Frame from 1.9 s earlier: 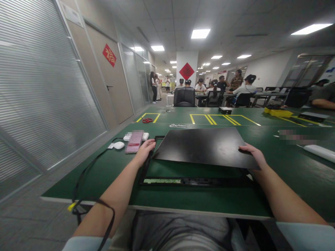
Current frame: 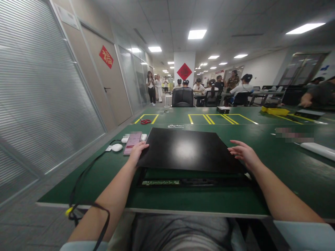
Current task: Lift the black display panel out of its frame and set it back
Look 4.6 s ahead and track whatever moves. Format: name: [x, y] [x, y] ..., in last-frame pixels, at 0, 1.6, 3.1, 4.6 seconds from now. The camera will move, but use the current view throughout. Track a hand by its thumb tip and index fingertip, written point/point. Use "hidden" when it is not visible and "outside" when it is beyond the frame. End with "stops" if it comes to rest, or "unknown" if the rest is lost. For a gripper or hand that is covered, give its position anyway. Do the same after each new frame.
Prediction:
black display panel: [187, 148] [189, 152] [190, 153] [190, 154]
left hand: [149, 145]/[148, 144] [154, 148]/[152, 146] [154, 150]/[154, 145] [155, 152]/[154, 151]
right hand: [232, 149]/[230, 142] [232, 146]/[229, 145] [232, 152]/[229, 149] [229, 152]/[228, 151]

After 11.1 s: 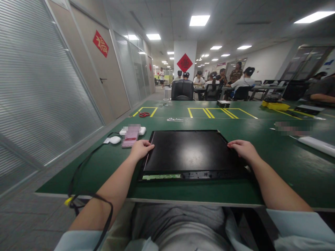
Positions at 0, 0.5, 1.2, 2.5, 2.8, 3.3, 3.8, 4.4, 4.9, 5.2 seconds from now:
left hand: [153, 146]/[151, 148] [152, 146]/[152, 148] [153, 147]/[151, 146] [150, 142]/[153, 141] [153, 144]/[153, 140] [153, 145]/[153, 140] [154, 145]/[153, 140] [156, 146]/[151, 140] [154, 144]/[150, 136] [154, 143]/[150, 135]
right hand: [230, 146]/[227, 146] [229, 146]/[227, 146] [230, 146]/[227, 146] [228, 148]/[227, 145] [229, 148]/[228, 145] [229, 148]/[228, 144] [228, 148]/[228, 145] [228, 148]/[228, 145] [230, 146]/[230, 143] [231, 147]/[230, 137]

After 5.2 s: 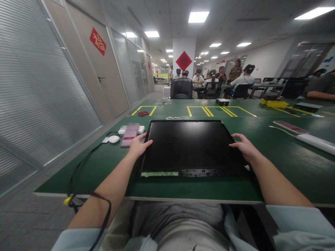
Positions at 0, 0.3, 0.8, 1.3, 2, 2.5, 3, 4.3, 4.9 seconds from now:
left hand: [153, 141]/[148, 134] [152, 142]/[149, 135] [153, 143]/[149, 136] [153, 143]/[149, 136] [154, 144]/[148, 137] [153, 144]/[149, 137] [153, 145]/[148, 138] [152, 137]/[150, 134] [157, 141]/[156, 134]
right hand: [230, 145]/[229, 135] [229, 146]/[228, 137] [230, 146]/[227, 137] [230, 147]/[227, 137] [227, 147]/[226, 137] [226, 148]/[226, 137] [227, 145]/[225, 141] [225, 147]/[222, 145] [225, 147]/[223, 145]

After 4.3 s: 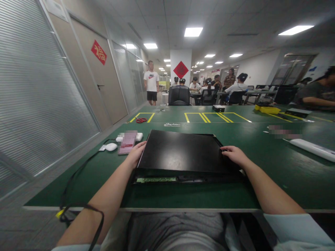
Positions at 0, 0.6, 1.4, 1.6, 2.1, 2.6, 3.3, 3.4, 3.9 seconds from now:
black display panel: [184, 151] [186, 151] [187, 148] [188, 146] [190, 142] [201, 141] [242, 133] stops
right hand: [222, 153]/[219, 150] [223, 153]/[220, 151] [224, 148]/[223, 148] [225, 146]/[224, 144] [231, 142]/[224, 139] [238, 142]/[238, 137] [249, 141]/[260, 139] [251, 142]/[263, 140] [243, 144]/[255, 144]

